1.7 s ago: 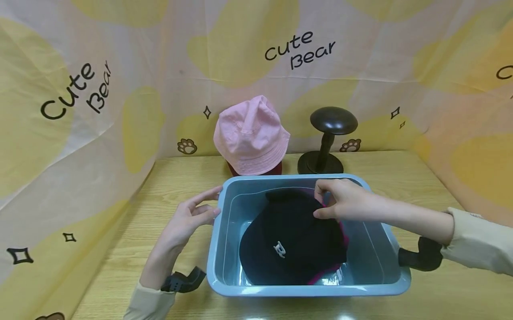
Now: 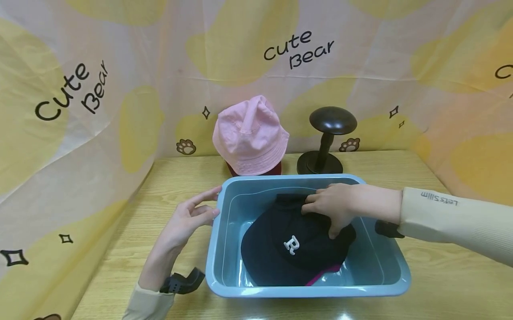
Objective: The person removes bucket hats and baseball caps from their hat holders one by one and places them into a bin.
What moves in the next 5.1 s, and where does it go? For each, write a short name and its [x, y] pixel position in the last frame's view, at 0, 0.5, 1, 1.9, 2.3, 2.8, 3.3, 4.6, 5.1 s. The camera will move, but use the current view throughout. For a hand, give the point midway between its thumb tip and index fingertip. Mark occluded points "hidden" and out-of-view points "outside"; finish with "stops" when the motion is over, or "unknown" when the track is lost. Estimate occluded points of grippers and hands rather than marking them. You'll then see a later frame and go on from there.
right hand: [313, 226] [313, 225] [307, 215] [295, 190] [291, 174] [283, 149] [271, 129] [250, 103] [248, 99]

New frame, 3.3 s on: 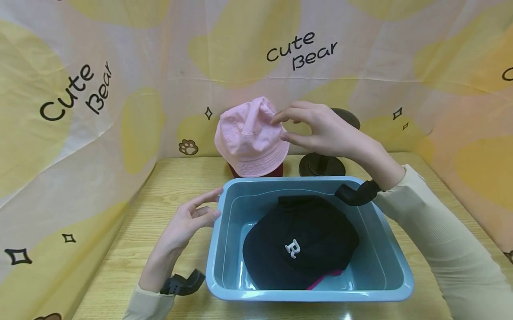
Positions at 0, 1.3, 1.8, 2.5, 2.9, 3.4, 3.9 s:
right hand: [275, 131] [254, 104] [251, 100] [249, 106] [250, 109] [253, 108] [251, 98]

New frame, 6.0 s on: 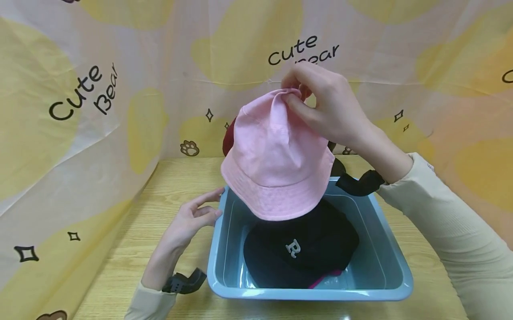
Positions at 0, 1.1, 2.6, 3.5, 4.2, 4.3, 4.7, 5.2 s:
light pink bucket hat: [277, 156] [298, 219] [297, 252] [299, 246] [302, 245] [302, 245] [304, 248] [305, 250]
right hand: [284, 93] [302, 158] [305, 224] [315, 245] [304, 240] [303, 242] [304, 248] [299, 226]

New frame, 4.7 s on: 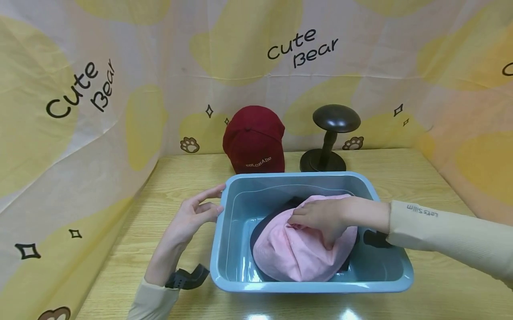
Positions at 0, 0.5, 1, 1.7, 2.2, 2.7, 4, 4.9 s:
right hand: [303, 240] [298, 217] [293, 204] [279, 181] [265, 160] [260, 143] [243, 129] [241, 129]

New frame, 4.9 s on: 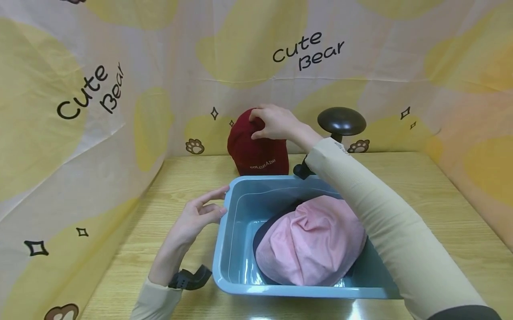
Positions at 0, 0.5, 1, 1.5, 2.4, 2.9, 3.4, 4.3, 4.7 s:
dark red Colorado baseball cap: [257, 142] [257, 143] [256, 143] [251, 144] [252, 146] [250, 144] [251, 139] [254, 128] [259, 129]
right hand: [248, 129] [248, 129] [247, 130] [244, 129] [249, 121] [252, 112] [257, 103] [262, 86] [267, 85]

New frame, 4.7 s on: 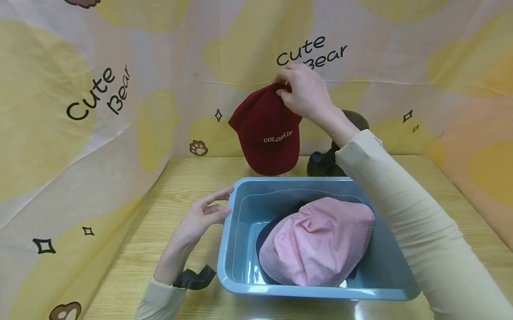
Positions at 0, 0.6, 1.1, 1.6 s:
dark red Colorado baseball cap: [267, 128] [269, 128] [271, 128] [281, 123]
right hand: [273, 86] [278, 85] [282, 86] [293, 78]

